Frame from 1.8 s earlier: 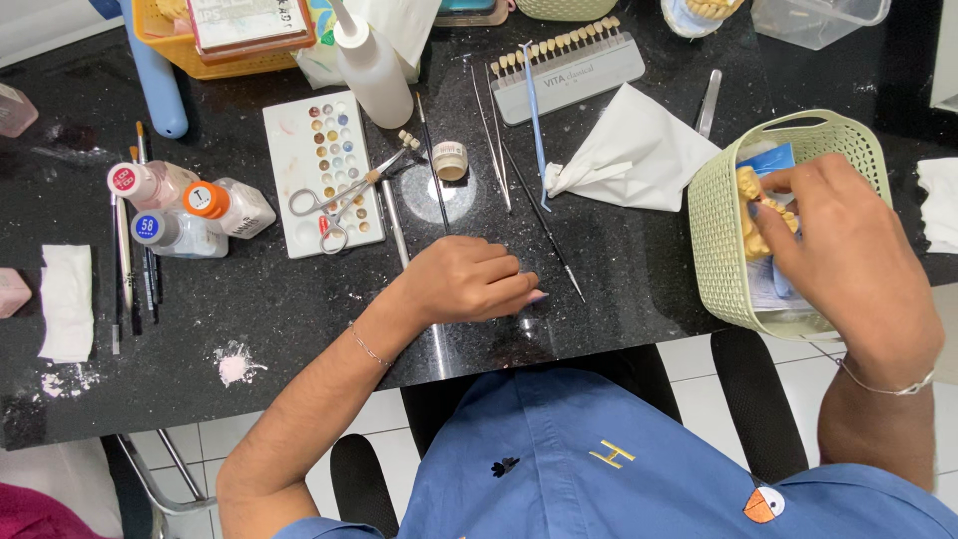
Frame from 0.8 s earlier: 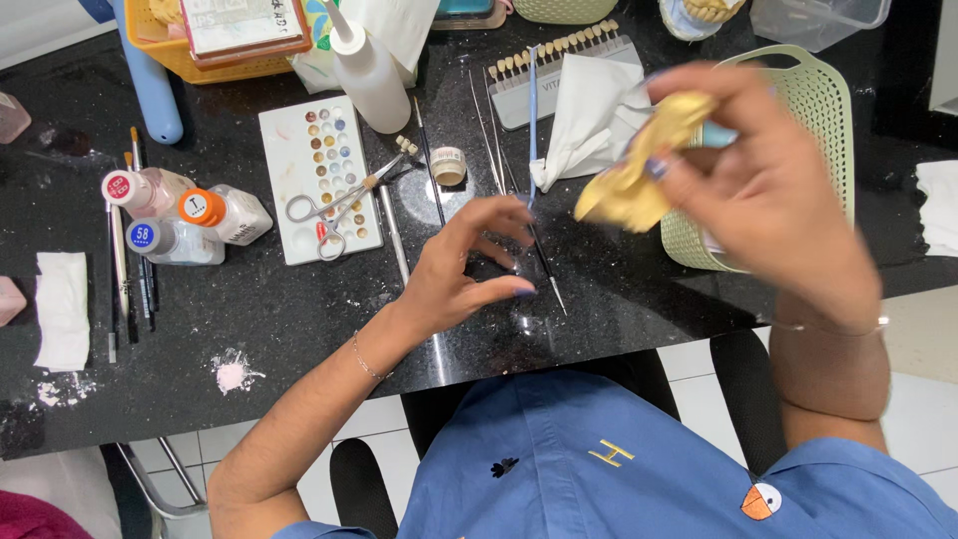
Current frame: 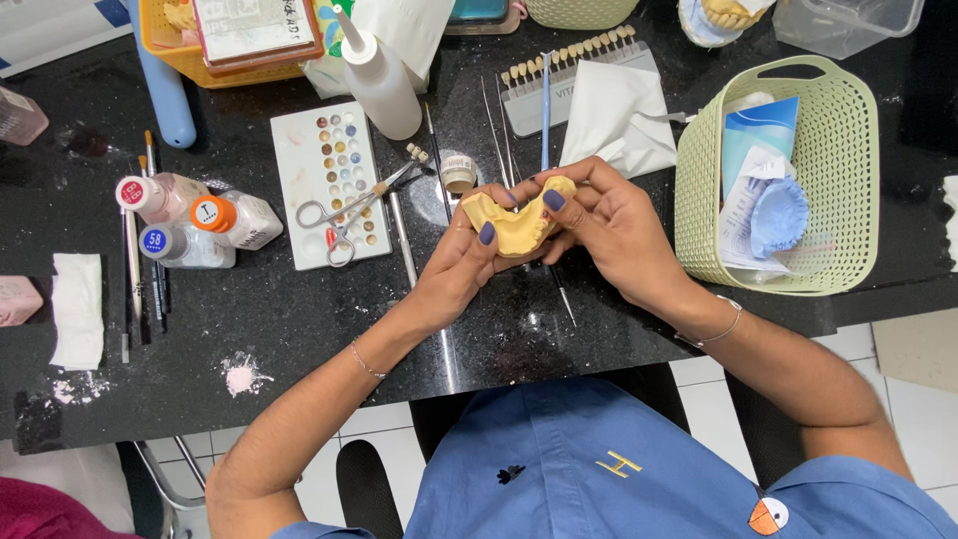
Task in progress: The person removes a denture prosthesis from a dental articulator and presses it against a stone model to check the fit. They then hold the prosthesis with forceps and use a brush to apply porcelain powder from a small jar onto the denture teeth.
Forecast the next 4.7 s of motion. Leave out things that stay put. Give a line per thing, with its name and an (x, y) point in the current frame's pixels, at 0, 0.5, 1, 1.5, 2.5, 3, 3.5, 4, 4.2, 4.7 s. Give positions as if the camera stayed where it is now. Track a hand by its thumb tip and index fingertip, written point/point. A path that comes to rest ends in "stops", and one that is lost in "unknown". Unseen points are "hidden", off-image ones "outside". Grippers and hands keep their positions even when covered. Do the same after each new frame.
yellow dental stone model: (518, 225) (500, 219) (499, 227) (496, 229) (475, 233) (466, 248) (456, 252) stops
blue dental stone model: (778, 217) (778, 217) (780, 217) (790, 180) (580, 197) (560, 210) (565, 193) (570, 196) (567, 194) (562, 198)
left hand: (487, 229)/(512, 201) (463, 214)/(492, 201) (448, 211)/(496, 212) (430, 207)/(500, 207) (410, 192)/(474, 205) (400, 197)/(488, 215) (408, 189)/(487, 212) (428, 199)/(490, 222) stops
right hand: (557, 200)/(542, 182) (752, 225)/(775, 126) (763, 249)/(781, 141) (765, 209)/(803, 138) (587, 159)/(588, 170) (593, 175)/(561, 163) (609, 159)/(559, 162) (613, 148)/(534, 170) (608, 147)/(532, 157) (603, 151)/(529, 161)

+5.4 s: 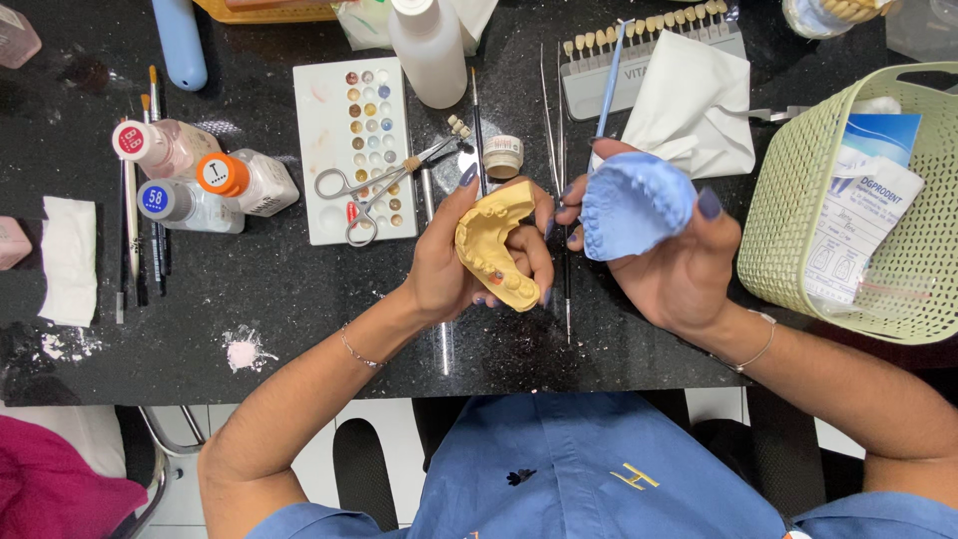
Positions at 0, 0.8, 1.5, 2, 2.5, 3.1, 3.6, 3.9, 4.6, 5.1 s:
yellow dental stone model: (491, 244) (515, 276) (523, 280) (530, 252) (528, 246) (544, 236) (564, 251) (567, 276) (555, 277) (544, 275)
blue dental stone model: (636, 205) (590, 374) (582, 359) (579, 278) (565, 262) (576, 217) (596, 228) (598, 248) (581, 244) (561, 242)
left hand: (470, 175)/(540, 229) (494, 191)/(563, 293) (494, 225)/(550, 289) (513, 195)/(557, 240) (512, 185)/(562, 224) (512, 187)/(566, 203) (554, 251)/(577, 192) (576, 318)/(586, 185) (565, 317)/(570, 202) (562, 319)/(549, 219)
right hand: (709, 203)/(598, 156) (594, 431)/(562, 333) (578, 408)/(546, 318) (568, 337)/(603, 243) (554, 307)/(579, 229) (552, 295)/(577, 192) (560, 288)/(609, 221) (569, 312)/(627, 246) (556, 304)/(606, 241) (546, 298)/(590, 235)

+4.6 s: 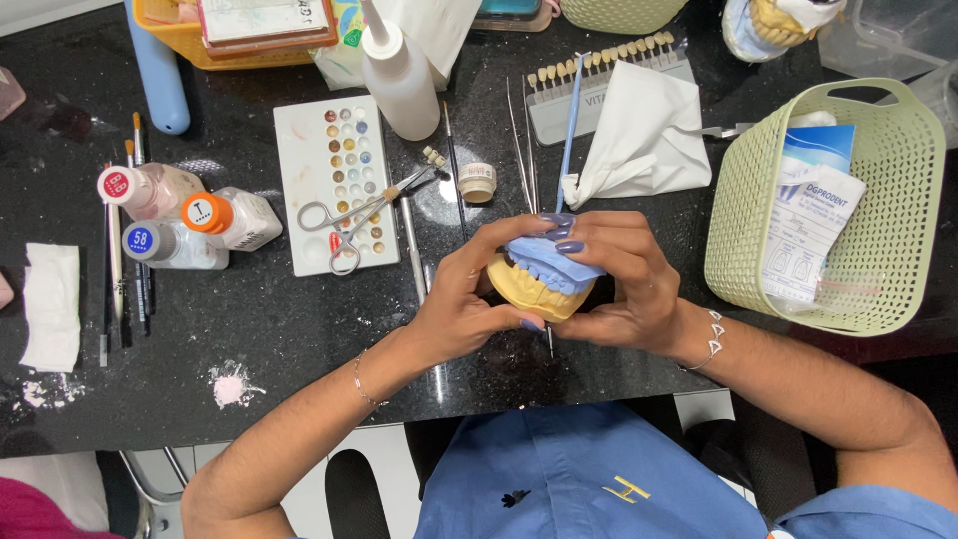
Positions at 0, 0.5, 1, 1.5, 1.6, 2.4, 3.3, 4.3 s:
yellow dental stone model: (531, 292) (522, 290) (518, 298) (752, 193) (883, 161) (797, 247) (806, 281) (806, 281)
blue dental stone model: (554, 259) (536, 258) (535, 264) (806, 146) (929, 110) (796, 210) (800, 233) (800, 233)
metal forceps clamping a dental bridge: (365, 210) (365, 210) (365, 210) (365, 210) (365, 210) (365, 210) (416, 168) (425, 182)
left hand: (544, 330)/(541, 221) (541, 331)/(522, 237) (538, 338)/(517, 243) (543, 327)/(532, 221) (552, 330)/(549, 238) (550, 308)/(536, 288) (423, 181)/(416, 163) (434, 184)/(436, 161)
right hand: (535, 318)/(575, 255) (525, 313)/(561, 250) (527, 310)/(557, 257) (729, 232)/(865, 163) (841, 204)/outside (810, 270)/(799, 189) (512, 285)/(497, 272) (567, 212)/(558, 201)

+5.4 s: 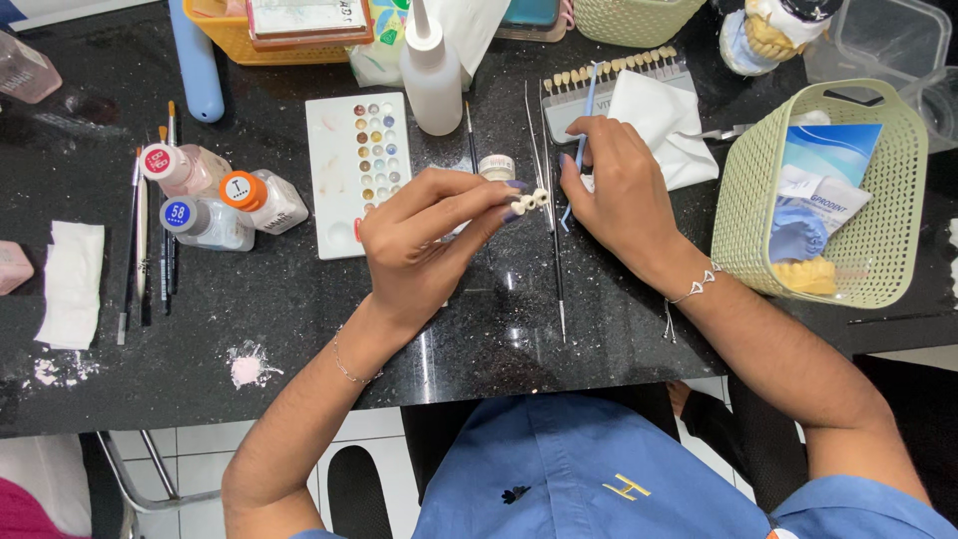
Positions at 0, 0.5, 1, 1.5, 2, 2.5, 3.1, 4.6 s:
metal forceps clamping a dental bridge: (472, 217) (511, 245) (513, 280) (468, 259) (436, 245) (445, 239) (438, 238) (415, 237)
light blue double-ended dental spatula: (582, 138) (603, 122) (671, 232) (677, 288) (607, 225) (610, 220) (615, 221) (604, 206)
left hand: (505, 208)/(506, 183) (525, 231)/(526, 212) (528, 244)/(535, 224) (471, 221)/(498, 206) (425, 198)/(459, 187) (436, 201)/(467, 190) (428, 197)/(455, 189) (397, 195)/(412, 192)
right hand: (568, 164)/(575, 133) (603, 162)/(584, 136) (620, 253)/(645, 262) (639, 276)/(666, 278) (576, 226)/(585, 219) (582, 224)/(591, 212) (595, 212)/(577, 211) (591, 200)/(569, 203)

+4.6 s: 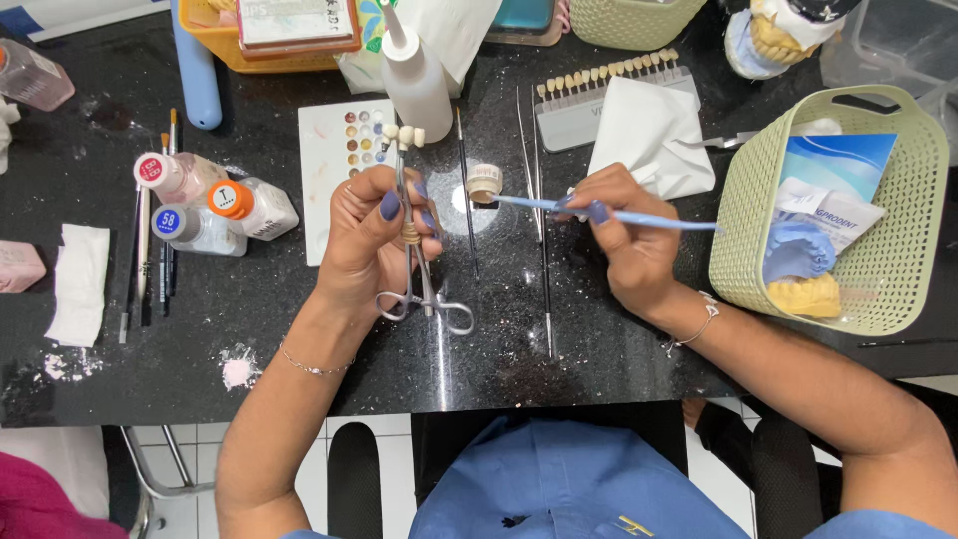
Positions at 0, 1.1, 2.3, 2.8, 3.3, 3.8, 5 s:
metal forceps clamping a dental bridge: (413, 243) (479, 295) (464, 266) (503, 318) (519, 334) (518, 339) (476, 296)
light blue double-ended dental spatula: (606, 214) (584, 223) (589, 228) (591, 225) (587, 227) (593, 228) (606, 237)
left hand: (395, 201)/(411, 197) (487, 282)/(494, 277) (467, 263)/(494, 248) (504, 320)/(526, 314) (518, 337)/(540, 333) (519, 344)/(540, 339) (475, 288)/(496, 286)
right hand: (596, 207)/(574, 209) (556, 218)/(545, 210) (560, 222)/(550, 214) (561, 219)/(550, 212) (561, 223)/(549, 215) (571, 224)/(557, 218) (591, 229)/(573, 231)

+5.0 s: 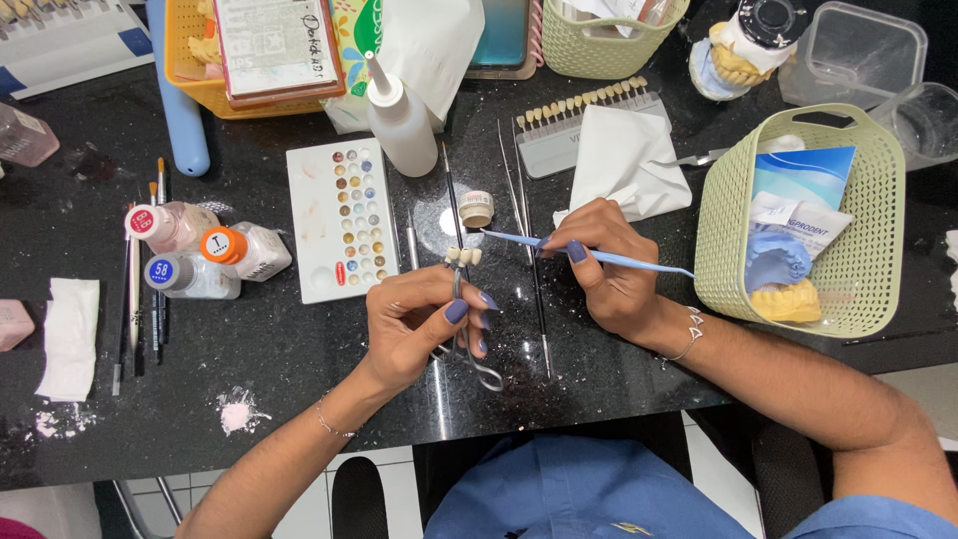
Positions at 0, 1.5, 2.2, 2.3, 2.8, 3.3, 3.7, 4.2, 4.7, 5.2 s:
metal forceps clamping a dental bridge: (464, 317) (479, 350) (469, 339) (474, 337) (488, 326) (502, 323) (453, 272) (468, 282) (473, 282) (475, 286)
light blue double-ended dental spatula: (585, 252) (513, 332) (501, 338) (503, 335) (511, 324) (520, 319) (478, 275) (488, 285) (491, 286) (493, 291)
white printed paper slip: (801, 222) (801, 222) (788, 220) (787, 215) (849, 172) (790, 176) (601, 281) (911, 134) (870, 171) (843, 175)
left hand: (462, 309)/(483, 306) (466, 329)/(497, 346) (454, 323)/(482, 332) (461, 322)/(488, 330) (480, 306)/(501, 318) (494, 301)/(516, 311) (443, 252)/(471, 260) (459, 262)/(483, 270) (464, 267)/(488, 275) (469, 269)/(493, 275)
right hand: (571, 245)/(553, 247) (521, 362)/(525, 352) (816, 223)/(812, 179) (814, 238)/(805, 194) (923, 111)/(909, 93) (883, 110)/(882, 82) (647, 214)/(642, 187) (907, 129)/(928, 86) (905, 159)/(915, 91) (888, 151)/(913, 99)

